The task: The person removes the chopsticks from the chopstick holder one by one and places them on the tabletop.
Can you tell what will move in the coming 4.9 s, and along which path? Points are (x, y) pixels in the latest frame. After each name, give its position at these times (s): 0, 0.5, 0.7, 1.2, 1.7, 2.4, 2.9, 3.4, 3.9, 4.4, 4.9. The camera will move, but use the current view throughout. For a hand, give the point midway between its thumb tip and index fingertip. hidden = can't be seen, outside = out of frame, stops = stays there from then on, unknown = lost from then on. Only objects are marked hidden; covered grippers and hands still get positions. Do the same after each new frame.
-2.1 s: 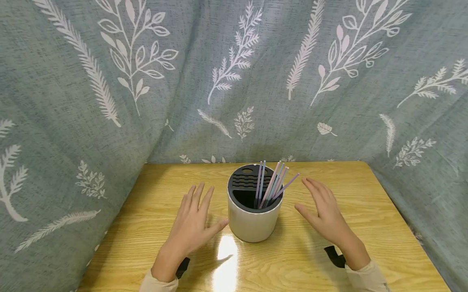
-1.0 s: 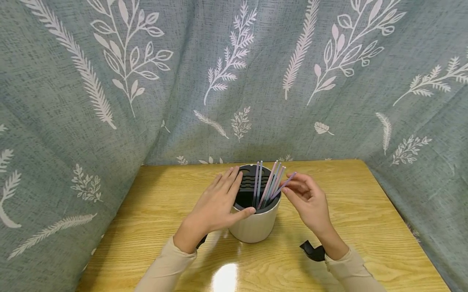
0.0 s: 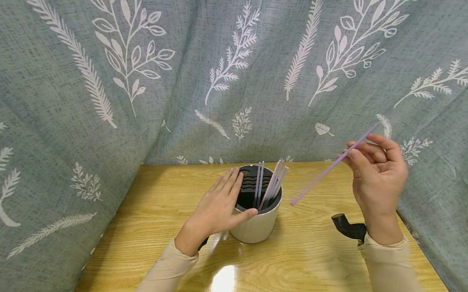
purple chopstick: (336, 164) (308, 207) (305, 213) (303, 217) stops
green chopstick: hidden hidden hidden hidden (276, 188) (276, 188) (288, 174) (339, 155) (318, 202) (309, 213) (306, 219)
right hand: (347, 145) (299, 176) (294, 183) (292, 188) (291, 175) (276, 182) (292, 163) (341, 144) (312, 176) (298, 188) (298, 187)

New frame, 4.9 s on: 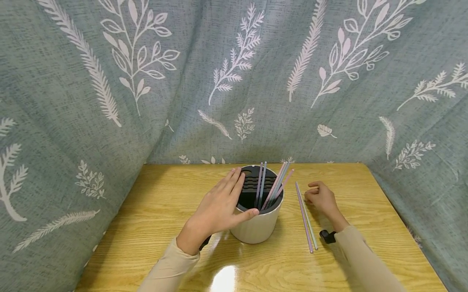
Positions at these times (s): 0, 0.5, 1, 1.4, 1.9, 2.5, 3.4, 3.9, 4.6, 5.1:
pink chopstick: (280, 189) (280, 189) (280, 189) (284, 184) (333, 156) (319, 201) (310, 218) stops
blue chopstick: hidden hidden hidden hidden (279, 187) (279, 187) (279, 187) (279, 187) (282, 185) (329, 166)
right hand: (299, 188) (294, 176) (282, 184) (286, 174) (340, 142) (312, 176) (299, 185) (289, 175) (284, 176) (342, 154)

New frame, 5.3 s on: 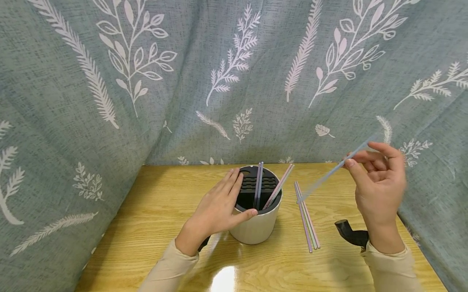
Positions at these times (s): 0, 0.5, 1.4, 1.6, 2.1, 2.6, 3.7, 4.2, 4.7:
blue chopstick: (339, 166) (321, 200) (312, 213) stops
green chopstick: (277, 187) (277, 187) (277, 187) (277, 187) (277, 187) (279, 187) (322, 159) (326, 184) (318, 206)
right hand: (350, 153) (316, 170) (298, 185) (300, 186) (296, 173) (281, 180) (335, 144) (323, 158) (309, 179)

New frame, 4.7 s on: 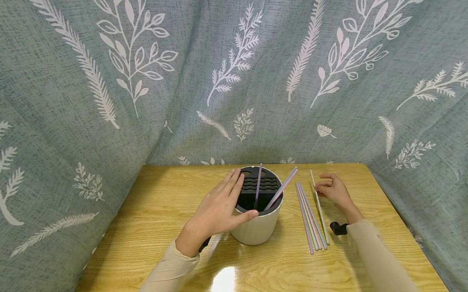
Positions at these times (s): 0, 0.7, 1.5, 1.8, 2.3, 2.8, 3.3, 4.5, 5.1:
green chopstick: (320, 208) (315, 217) stops
pink chopstick: (281, 190) (281, 190) (281, 190) (280, 190) (283, 186) (294, 175) (341, 154) (319, 213) (318, 218)
right hand: (311, 180) (304, 186) (288, 181) (282, 183) (286, 174) (300, 159) (361, 133) (305, 184) (305, 182)

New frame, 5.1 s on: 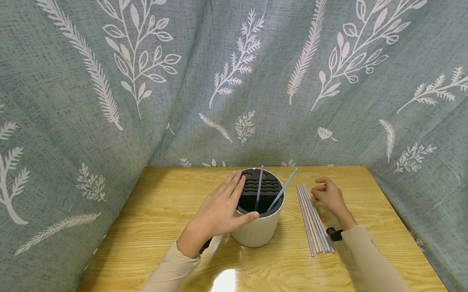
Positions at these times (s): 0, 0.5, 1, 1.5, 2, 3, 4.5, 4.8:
blue chopstick: (282, 191) (282, 191) (282, 190) (318, 164) (322, 183) (303, 220) hidden hidden
right hand: (306, 184) (291, 179) (282, 182) (332, 149) (327, 157) (292, 189) (256, 181) (255, 181)

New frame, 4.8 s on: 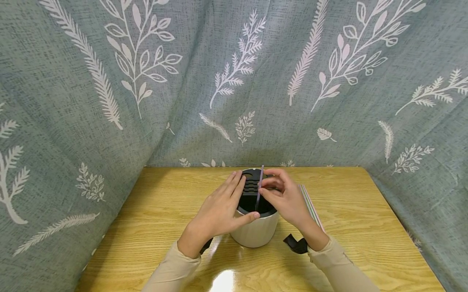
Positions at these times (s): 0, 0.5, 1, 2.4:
purple chopstick: (260, 188) (301, 165) (316, 183) (302, 219)
right hand: (256, 181) (307, 151) (315, 162) (291, 193)

